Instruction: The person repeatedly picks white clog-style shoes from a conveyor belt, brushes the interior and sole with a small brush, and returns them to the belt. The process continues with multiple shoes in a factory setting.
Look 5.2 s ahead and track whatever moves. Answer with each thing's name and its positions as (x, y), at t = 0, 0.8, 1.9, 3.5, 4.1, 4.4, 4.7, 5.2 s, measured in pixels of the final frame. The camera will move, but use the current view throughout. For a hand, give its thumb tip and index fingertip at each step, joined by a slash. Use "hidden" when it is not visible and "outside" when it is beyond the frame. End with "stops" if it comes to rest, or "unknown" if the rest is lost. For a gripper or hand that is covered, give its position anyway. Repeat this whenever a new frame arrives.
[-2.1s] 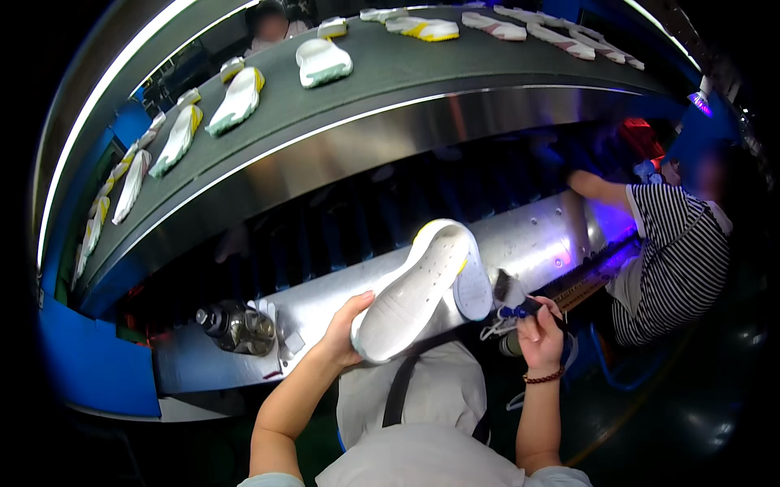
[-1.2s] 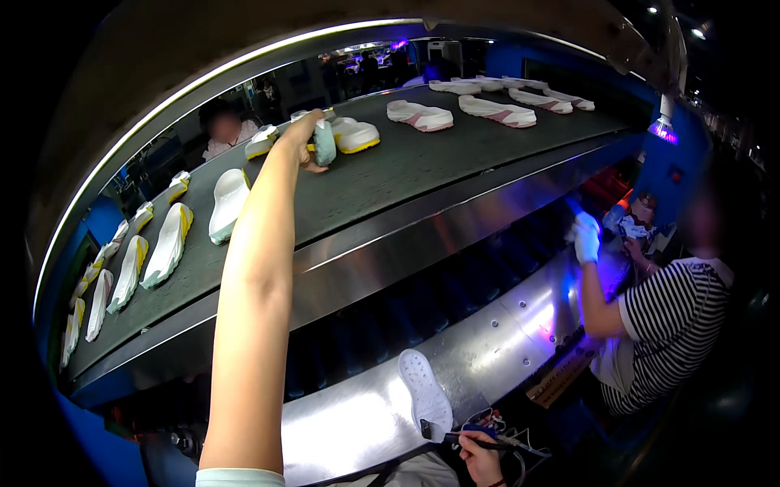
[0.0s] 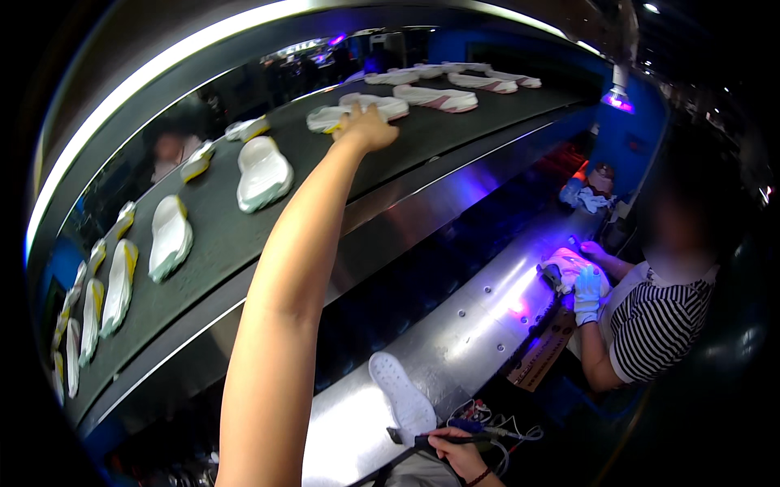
white sole with yellow and green trim: (356, 113) (386, 125) (343, 463) (312, 461) (273, 454) (271, 445) (272, 437) (338, 456)
black-handled brush with hose: (436, 440) (434, 445) (419, 435) outside outside outside outside outside
left hand: (390, 129)/(369, 106) (395, 140)/(379, 134) (293, 476)/(345, 461) (257, 482)/(290, 455) (218, 481)/(250, 444) outside/(276, 458) outside/(283, 455) (292, 484)/(318, 471)
right hand: (431, 442)/(430, 437) (428, 445)/(426, 441) (422, 439)/(416, 429) outside outside outside outside outside

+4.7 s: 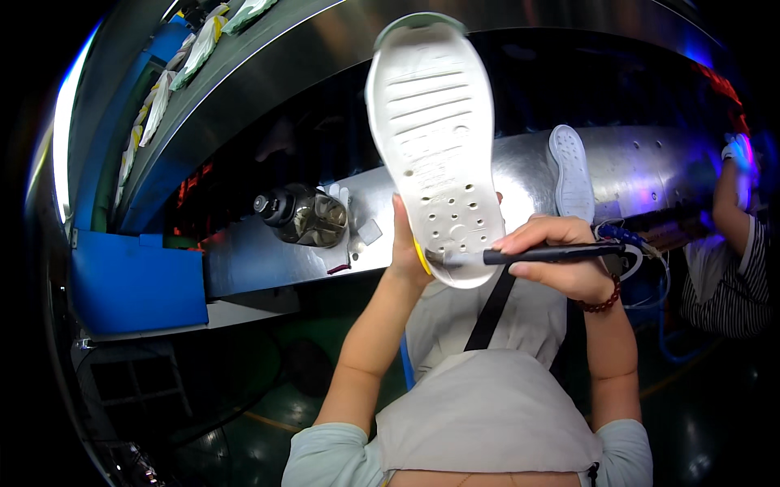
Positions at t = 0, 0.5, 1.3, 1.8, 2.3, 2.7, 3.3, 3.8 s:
white sole with yellow and green trim: (435, 152) (494, 205) (472, 239) (462, 217) (458, 214) (436, 197) (450, 152) (512, 182)
black-handled brush with hose: (522, 256) (553, 288) (556, 265) (525, 219) (528, 234) (538, 286) (538, 275) (539, 265)
left hand: (385, 194)/(462, 161) (454, 205)/(481, 205) (409, 211)/(438, 219) (402, 186)/(464, 163) (386, 181)/(460, 154) (360, 174)/(435, 144) (401, 186)/(453, 156) (446, 191)/(490, 180)
right hand: (516, 281)/(508, 262) (542, 304)/(530, 289) (554, 284)/(548, 271) (518, 233)/(514, 217) (517, 261)/(512, 243) (531, 294)/(524, 277) (533, 284)/(528, 262) (533, 276)/(524, 257)

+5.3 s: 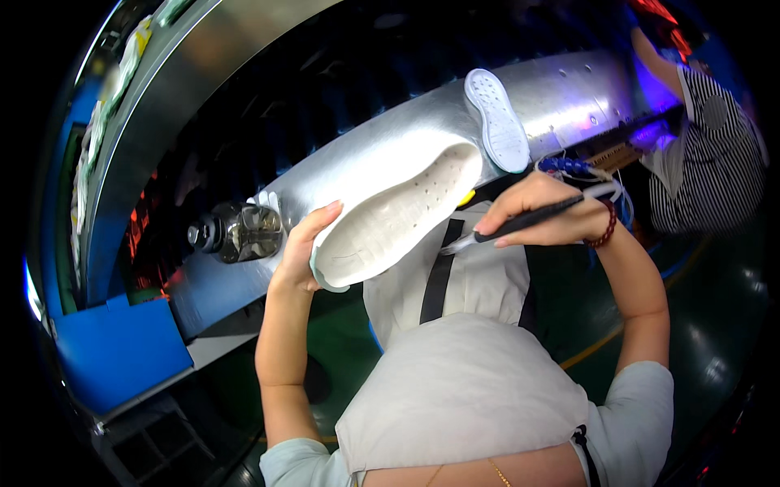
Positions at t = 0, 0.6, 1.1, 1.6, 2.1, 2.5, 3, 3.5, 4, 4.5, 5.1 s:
white sole with yellow and green trim: (396, 213) (390, 183) (356, 66) outside outside stops
white sole with pink trim: hidden hidden hidden hidden hidden hidden outside (424, 201) (379, 220) (398, 193) (430, 197)
black-handled brush with hose: (512, 224) (480, 189) (560, 181) (554, 184) (530, 185) (529, 185) (527, 172) (529, 162) (470, 158) (455, 192) (471, 149)
left hand: (335, 203)/(375, 206) (345, 186)/(388, 176) (260, 66)/(314, 43) unknown
right hand: (504, 242)/(487, 228) (453, 185)/(450, 174) (557, 177)/(554, 171) (547, 178)/(545, 174) (522, 180)/(519, 175) (523, 180)/(519, 176) (517, 166)/(514, 164) (514, 159)/(514, 150) (455, 166)/(449, 150) (443, 204)/(432, 188) (465, 151)/(460, 140)

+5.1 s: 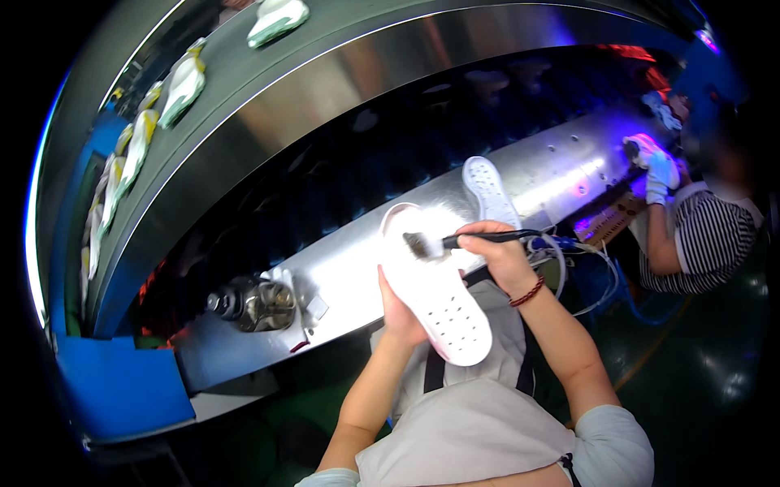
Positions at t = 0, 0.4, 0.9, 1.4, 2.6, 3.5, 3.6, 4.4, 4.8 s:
white sole with pink trim: (434, 284) (408, 264) (427, 284) (402, 261) (411, 219) (432, 232) (432, 222) (411, 253) (417, 274)
black-handled brush with hose: (469, 240) (463, 295) (479, 299) (482, 282) (499, 310) (462, 275) (454, 259) (499, 291) (490, 276)
left hand: (380, 265)/(440, 248) (358, 258)/(404, 234) (370, 262)/(424, 236) (344, 258)/(403, 221) (362, 251)/(409, 231) (392, 238)/(416, 236) (393, 238)/(418, 237) (360, 250)/(377, 257) (364, 265)/(394, 261)
right hand: (464, 242)/(460, 232) (442, 297)/(438, 284) (460, 318)/(451, 305) (475, 307)/(466, 292) (484, 326)/(469, 312) (449, 313)/(439, 304) (443, 301)/(432, 291) (474, 312)/(461, 303) (488, 302)/(478, 292)

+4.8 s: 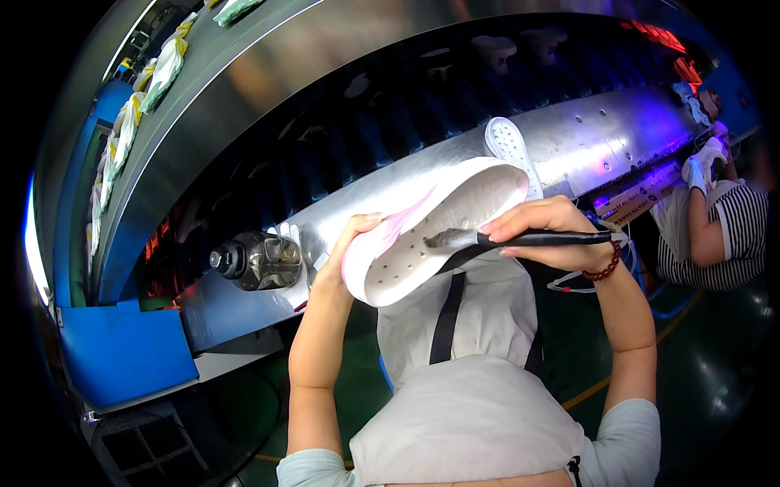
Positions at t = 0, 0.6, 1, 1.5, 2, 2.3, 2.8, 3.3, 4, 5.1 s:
white sole with pink trim: (433, 231) (386, 220) (428, 231) (395, 223) (369, 215) (383, 185) (429, 188) (453, 261) (426, 276) (453, 173)
black-handled brush with hose: (512, 239) (498, 266) (477, 237) (468, 287) (485, 265) (462, 297) (476, 274) (510, 315) (521, 279) (571, 232)
left hand: (376, 218)/(408, 216) (328, 200)/(391, 178) (375, 208)/(431, 191) (340, 212)/(390, 179) (306, 212)/(368, 172) (343, 238)/(395, 200) (374, 223)/(416, 203) (423, 239)/(454, 251) (394, 256)/(419, 269) (407, 182)/(443, 181)
right hand: (506, 267)/(497, 254) (493, 279)/(485, 260) (466, 246)/(462, 232) (454, 295)/(449, 282) (491, 282)/(482, 265) (462, 309)/(456, 291) (477, 301)/(465, 286) (501, 326)/(490, 317) (521, 298)/(511, 294) (558, 240)/(552, 226)

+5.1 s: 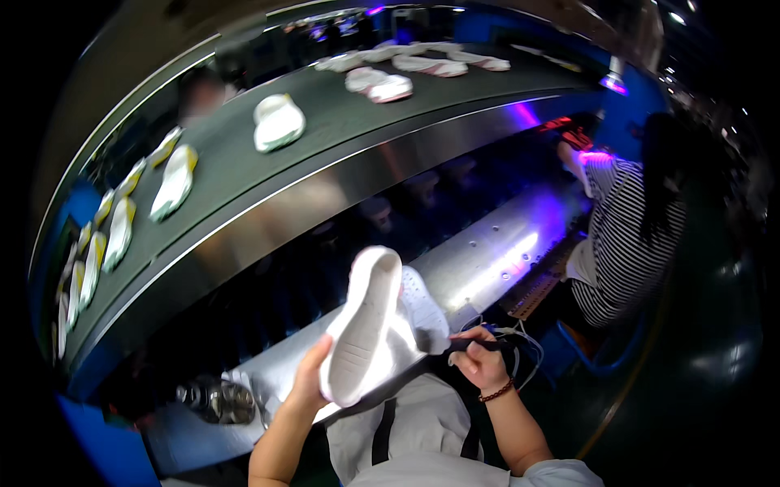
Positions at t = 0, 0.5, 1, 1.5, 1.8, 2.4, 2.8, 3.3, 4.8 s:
white sole with pink trim: (362, 325) (339, 95) (339, 95) (339, 95) (339, 95) (339, 95) (339, 95) (339, 95) hidden
white sole with pink trim: (379, 84) (379, 84) (379, 84) (398, 90) (412, 130) (378, 363) (343, 380) (382, 378) (329, 364)
black-handled brush with hose: (469, 346) (464, 355) (440, 343) (439, 342) (439, 335) (451, 322) (411, 336) (408, 351) (396, 371)
left hand: (329, 336)/(358, 330) (292, 107)/(332, 118) (398, 91)/(396, 61) (414, 105)/(403, 89) (390, 145)/(381, 136) (345, 352)/(380, 344) (305, 363)/(335, 343) (331, 369)/(366, 347) (277, 377)/(317, 335)
right hand: (459, 355)/(452, 346) (466, 356)/(461, 349) (437, 343)/(430, 337) (435, 339)/(429, 335) (434, 334)/(430, 331) (440, 323)/(439, 313) (404, 344)/(397, 332) (404, 354)/(396, 347) (395, 390)/(383, 380)

